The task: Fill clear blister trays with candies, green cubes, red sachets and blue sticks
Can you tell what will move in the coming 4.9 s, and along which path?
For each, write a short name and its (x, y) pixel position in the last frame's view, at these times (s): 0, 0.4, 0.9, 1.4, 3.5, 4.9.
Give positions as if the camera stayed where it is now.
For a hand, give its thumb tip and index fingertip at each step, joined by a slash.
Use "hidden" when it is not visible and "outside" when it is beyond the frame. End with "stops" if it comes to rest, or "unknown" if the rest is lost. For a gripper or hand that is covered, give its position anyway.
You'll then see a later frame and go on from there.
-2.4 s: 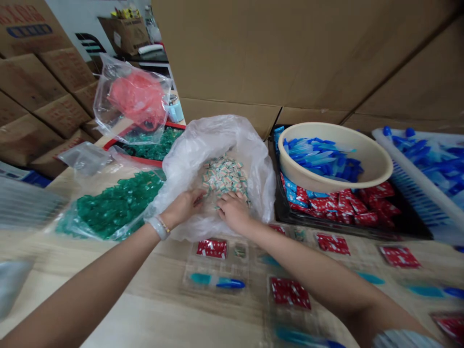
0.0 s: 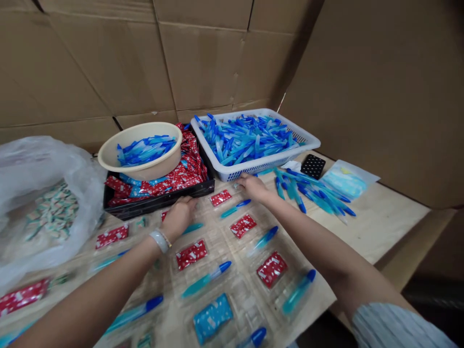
left hand: (194, 208)/(199, 206) (194, 212)/(198, 202) (197, 225)/(196, 205) (190, 225)/(192, 210) (23, 212)/(36, 199) (3, 269)/(10, 246)
right hand: (237, 186)/(234, 185) (240, 186)/(235, 184) (242, 190)/(234, 185) (212, 208)/(208, 204) (62, 184)/(70, 186) (15, 261)/(15, 254)

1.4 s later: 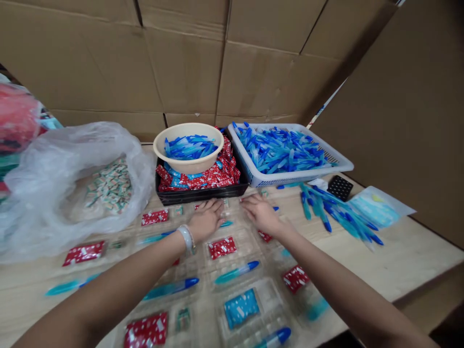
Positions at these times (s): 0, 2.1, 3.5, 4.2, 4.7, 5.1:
left hand: (226, 220)/(226, 206) (91, 181)/(101, 173) (73, 225)/(79, 207) (63, 227)/(61, 205) (67, 225)/(78, 213) (71, 225)/(78, 223)
right hand: (246, 208)/(241, 204) (116, 163)/(120, 166) (82, 221)/(81, 215) (83, 218)/(86, 217) (82, 219)/(83, 219) (81, 223)/(88, 221)

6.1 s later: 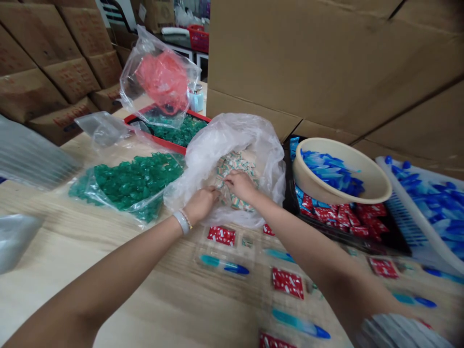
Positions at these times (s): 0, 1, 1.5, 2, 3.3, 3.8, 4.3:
small stack of green-white candies: hidden hidden hidden hidden (216, 176) (222, 187) (224, 187)

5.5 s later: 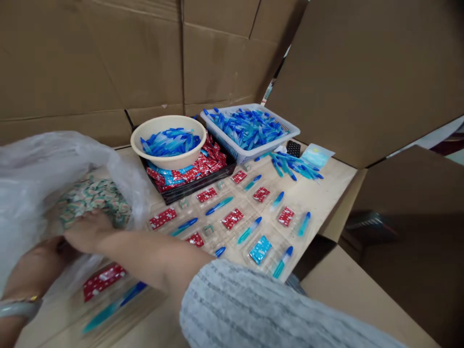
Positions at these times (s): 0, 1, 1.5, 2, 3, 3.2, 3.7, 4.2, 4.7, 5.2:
small stack of green-white candies: hidden (300, 208) (276, 230) stops
right hand: (71, 237)/(73, 236) (305, 212)/(300, 211) (282, 235)/(277, 235) (283, 229)/(278, 235) (269, 215)/(262, 213) (257, 205)/(253, 205) (255, 201)/(250, 202) (251, 201)/(246, 200) (256, 196)/(251, 197) (255, 204)/(251, 207)

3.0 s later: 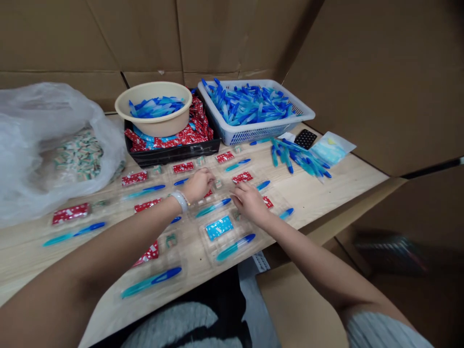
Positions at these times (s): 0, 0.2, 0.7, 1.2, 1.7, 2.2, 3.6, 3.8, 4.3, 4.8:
small bunch of green-white candies: hidden hidden hidden hidden hidden hidden (53, 156) (56, 159) (57, 180) (56, 183)
small bunch of green-white candies: hidden hidden hidden hidden hidden hidden (77, 144) (92, 153) (87, 167) (64, 181)
left hand: (213, 181)/(216, 182) (218, 185)/(218, 185) (215, 177)/(214, 178) (214, 178)/(213, 178) (217, 181)/(217, 182) (211, 173)/(215, 173) (60, 164)/(65, 159) (60, 162)/(64, 156) (57, 180)/(66, 177) (54, 187)/(67, 182)
right hand: (232, 196)/(229, 194) (227, 186)/(224, 186) (226, 182)/(222, 182) (222, 180)/(218, 179) (228, 176)/(224, 177) (225, 184)/(221, 187) (80, 146)/(82, 149) (92, 156)/(94, 158) (85, 168)/(89, 170) (65, 181)/(67, 184)

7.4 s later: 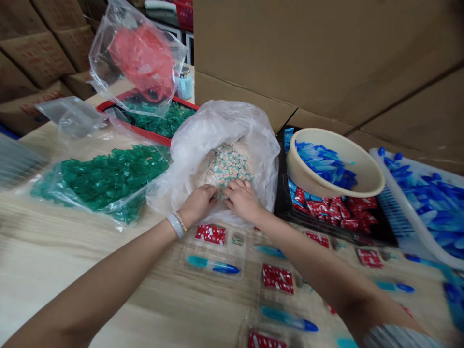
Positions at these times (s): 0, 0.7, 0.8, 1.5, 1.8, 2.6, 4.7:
small bunch of green-white candies: (216, 194) (214, 194) (214, 194) (215, 195) (214, 193) (227, 196) (208, 191)
small bunch of green-white candies: (224, 195) (223, 192) (227, 191) (228, 196) (234, 196) (239, 196) (214, 190)
left hand: (216, 199)/(219, 198) (215, 198)/(218, 198) (214, 198)/(218, 199) (214, 199)/(218, 199) (215, 198)/(219, 197) (225, 200)/(231, 197) (211, 192)/(215, 190)
right hand: (225, 200)/(224, 197) (227, 196)/(224, 196) (227, 198)/(225, 197) (227, 203)/(228, 202) (232, 199)/(229, 201) (241, 197)/(234, 194) (217, 191)/(215, 189)

